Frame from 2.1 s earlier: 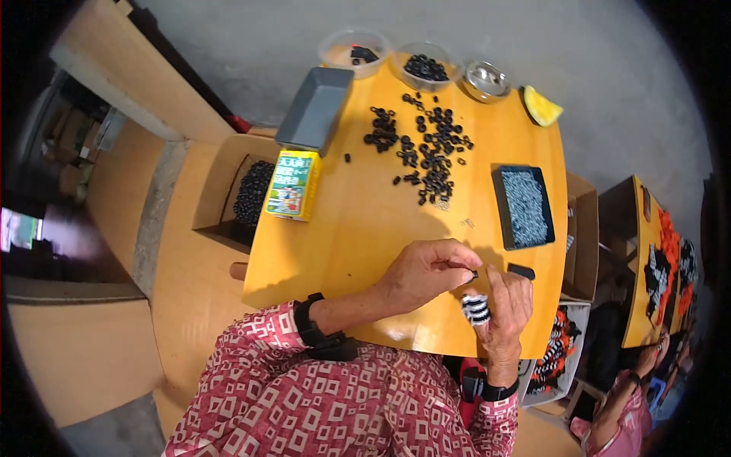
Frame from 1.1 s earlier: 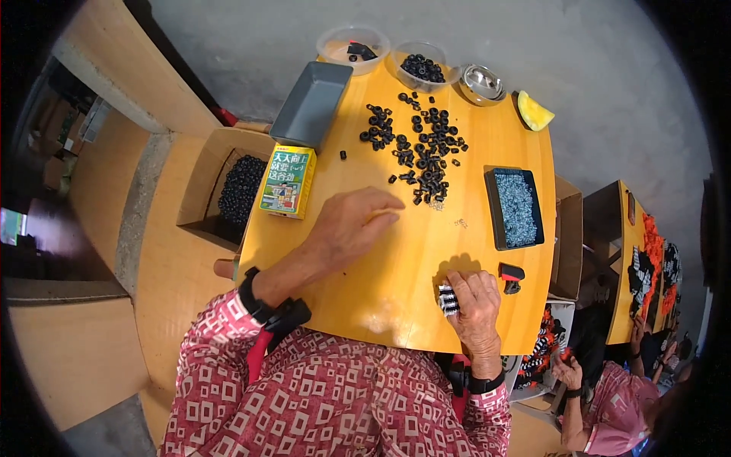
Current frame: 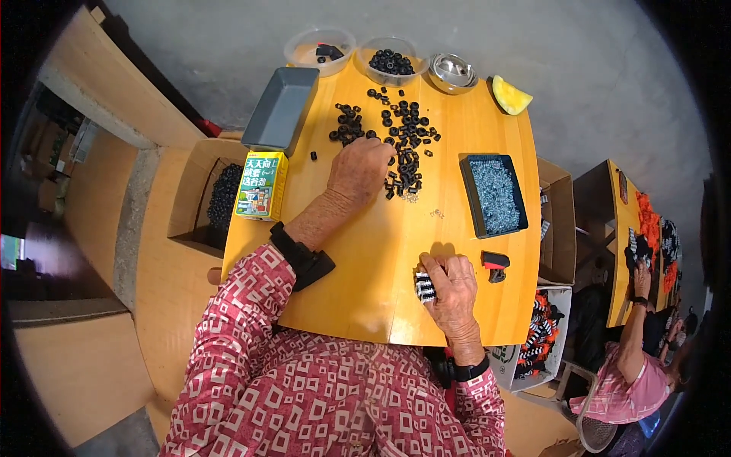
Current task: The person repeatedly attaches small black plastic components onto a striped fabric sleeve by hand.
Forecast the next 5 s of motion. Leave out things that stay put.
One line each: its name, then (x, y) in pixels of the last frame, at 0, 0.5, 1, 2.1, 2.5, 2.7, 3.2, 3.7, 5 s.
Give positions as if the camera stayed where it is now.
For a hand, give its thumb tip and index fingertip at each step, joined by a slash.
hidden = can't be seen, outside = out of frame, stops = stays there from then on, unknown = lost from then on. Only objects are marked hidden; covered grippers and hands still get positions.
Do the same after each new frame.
black plastic wheel: hidden hidden (394, 202) (389, 211) (387, 206) (388, 205) (388, 205) (388, 207) (406, 232)
left hand: (383, 158)/(386, 154) (395, 164)/(397, 157) (391, 209)/(396, 194) (382, 208)/(389, 201) (380, 199)/(389, 197) (380, 199)/(391, 198) (381, 197)/(391, 197) (380, 200)/(390, 199) (398, 226)/(409, 223)
right hand: (426, 275)/(427, 256) (425, 277)/(427, 257) (433, 263)/(436, 245) (461, 234)/(460, 217) (420, 223)/(416, 205) (419, 224)/(414, 206) (443, 229)/(445, 215) (451, 246)/(450, 231) (432, 237)/(436, 219)

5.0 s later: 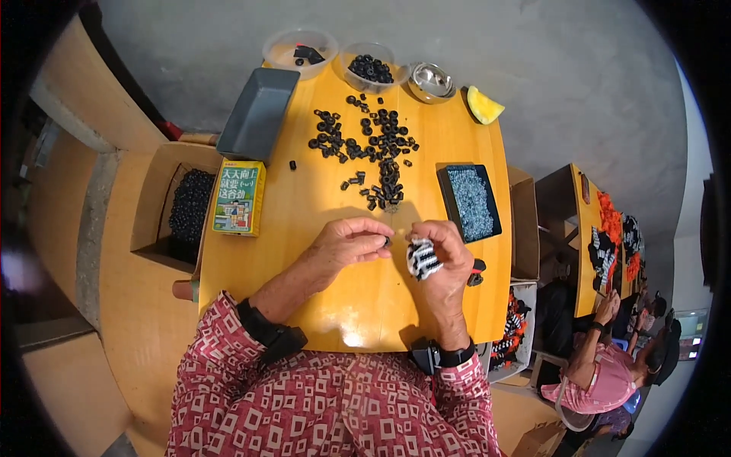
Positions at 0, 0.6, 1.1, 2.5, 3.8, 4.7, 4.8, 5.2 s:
black plastic wheel: (386, 241) (381, 231) (382, 237) (386, 245) (382, 243) (374, 240) (375, 241) (372, 234)
small metal wire spring: hidden (389, 230) (386, 233) (394, 242) (389, 243) (394, 240) (409, 228) (414, 203)
right hand: (412, 245)/(417, 229) (391, 242)/(396, 216) (385, 253)/(390, 229) (387, 257)/(398, 240) (384, 254)/(390, 245) (392, 254)/(403, 245) (409, 241)/(417, 233) (440, 194)/(439, 185)

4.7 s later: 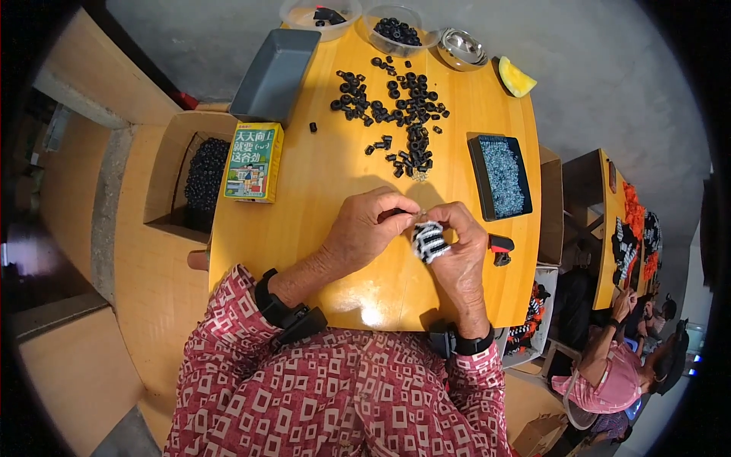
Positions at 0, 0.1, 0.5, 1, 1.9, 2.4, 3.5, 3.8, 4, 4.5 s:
black plastic wheel: (400, 211) (400, 212) (398, 205) (386, 186) (406, 202) (403, 205) (426, 225) (429, 234) (429, 236) (421, 233)
small metal wire spring: (421, 213) (438, 200) (445, 173) (451, 144) stops
small metal wire spring: hidden hidden hidden hidden (415, 200) (409, 201) (439, 230) (440, 238) (435, 239) hidden
left hand: (407, 219)/(409, 213) (410, 220)/(411, 214) (404, 211)/(409, 203) (388, 188)/(394, 179) (403, 198)/(407, 198) (400, 194)/(405, 198) (417, 228)/(428, 216) (422, 237)/(430, 226) (422, 240)/(429, 227) (414, 233)/(421, 224)
right hand: (419, 227)/(431, 218) (438, 215)/(447, 206) (471, 166)/(471, 156) (428, 181)/(432, 167) (416, 214)/(420, 186) (406, 217)/(413, 196) (438, 244)/(448, 231) (439, 251)/(449, 238) (433, 252)/(443, 237) (424, 256)/(433, 239)

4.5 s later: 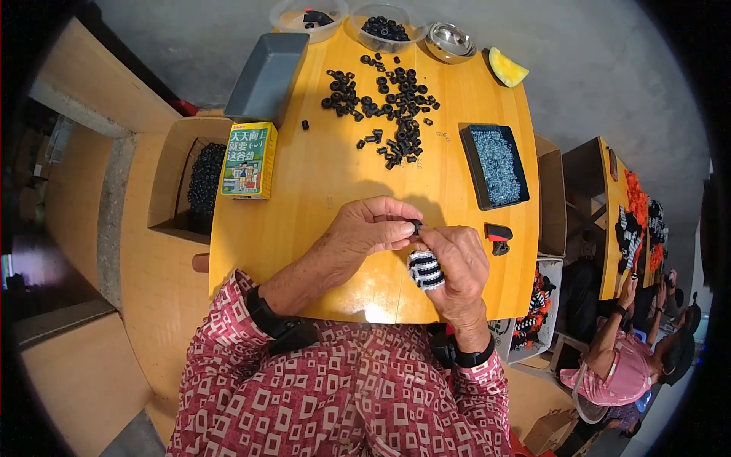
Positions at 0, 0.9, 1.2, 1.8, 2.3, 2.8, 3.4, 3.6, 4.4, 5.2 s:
black plastic wheel: (415, 226) (347, 210) (322, 207) (303, 220) (301, 223) (324, 225) (359, 220) (378, 231) (395, 240) (399, 247)
black plastic bracket: hidden hidden hidden hidden hidden hidden (389, 211) (382, 231) (400, 239) (409, 245)
left hand: (408, 227)/(415, 218) (342, 216)/(347, 199) (320, 214)/(325, 197) (294, 225)/(299, 209) (293, 226)/(299, 211) (314, 227)/(321, 214) (347, 218)/(355, 208) (368, 225)/(376, 218) (385, 238)/(394, 233) (390, 241)/(400, 235)
right hand: (419, 249)/(427, 232) (375, 254)/(376, 218) (373, 242)/(378, 199) (385, 221)/(386, 188) (404, 184)/(387, 163) (407, 179)/(399, 162) (393, 227)/(393, 194) (398, 243)/(384, 206) (403, 257)/(406, 233) (411, 264)/(414, 240)

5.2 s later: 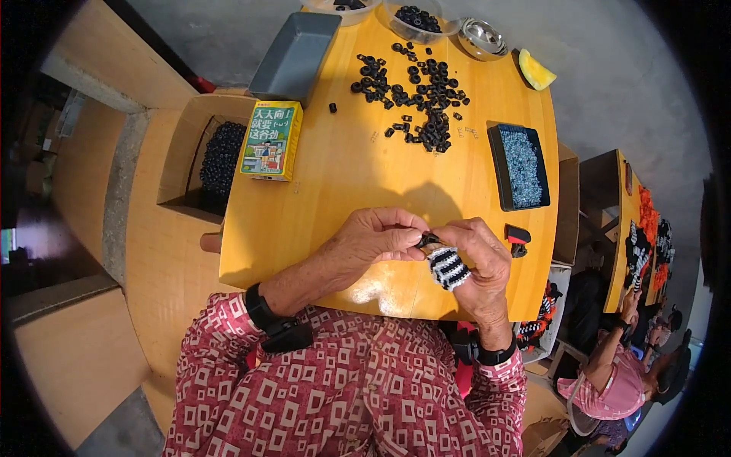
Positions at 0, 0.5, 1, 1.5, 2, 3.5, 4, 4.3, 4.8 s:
black plastic wheel: (423, 240) (430, 245) (435, 248) (430, 250) (427, 251) (436, 250) (443, 279) (454, 272) (467, 272)
black plastic bracket: (433, 239) (447, 250) (445, 253) (439, 253) (434, 254) (441, 255) (449, 264) (454, 269) (462, 277)
left hand: (414, 233)/(423, 228) (421, 249)/(431, 234) (428, 257)/(439, 241) (424, 258)/(434, 243) (422, 255)/(430, 237) (431, 247)/(438, 246) (441, 278)/(444, 254) (456, 266)/(455, 243) (466, 268)/(468, 240)
right hand: (433, 258)/(439, 234) (440, 264)/(453, 245) (438, 268)/(452, 248) (442, 270)/(446, 246) (434, 271)/(438, 248) (441, 259)/(452, 246) (441, 288)/(445, 264) (446, 278)/(460, 258) (451, 279)/(468, 254)

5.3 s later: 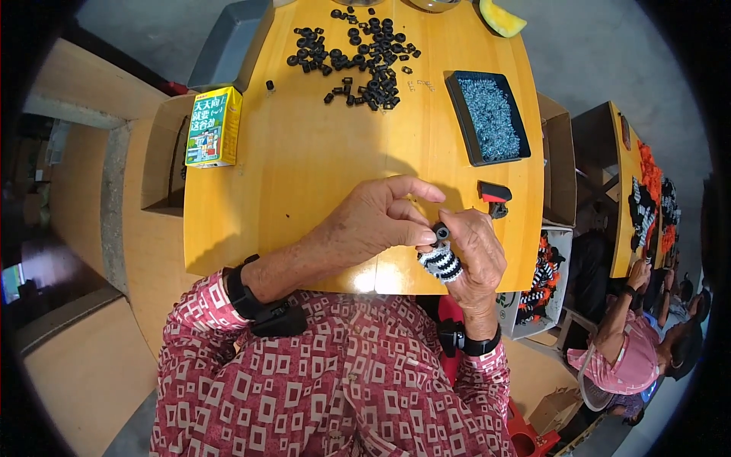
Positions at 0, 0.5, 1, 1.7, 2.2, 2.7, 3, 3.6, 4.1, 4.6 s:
black plastic wheel: (441, 232) (432, 223) (424, 220) (426, 215) (421, 214) (421, 202) (421, 202) (413, 199) (419, 210) (418, 212)
black plastic bracket: (437, 241) (434, 231) (429, 229) (421, 225) (420, 225) (424, 213) (422, 210) (431, 212) stops
left hand: (427, 240)/(440, 203) (417, 229)/(427, 198) (419, 221)/(424, 204) (421, 216)/(427, 203) (415, 212)/(419, 206) (413, 198)/(418, 193) (414, 197)/(423, 195) (409, 198)/(419, 197) (413, 213)/(420, 205) (411, 215)/(420, 209)
right hand: (423, 241)/(443, 212) (422, 237)/(436, 206) (416, 235)/(429, 207) (410, 230)/(431, 203) (415, 234)/(431, 209) (419, 224)/(433, 206) (418, 223)/(430, 204) (425, 221)/(440, 208) stops

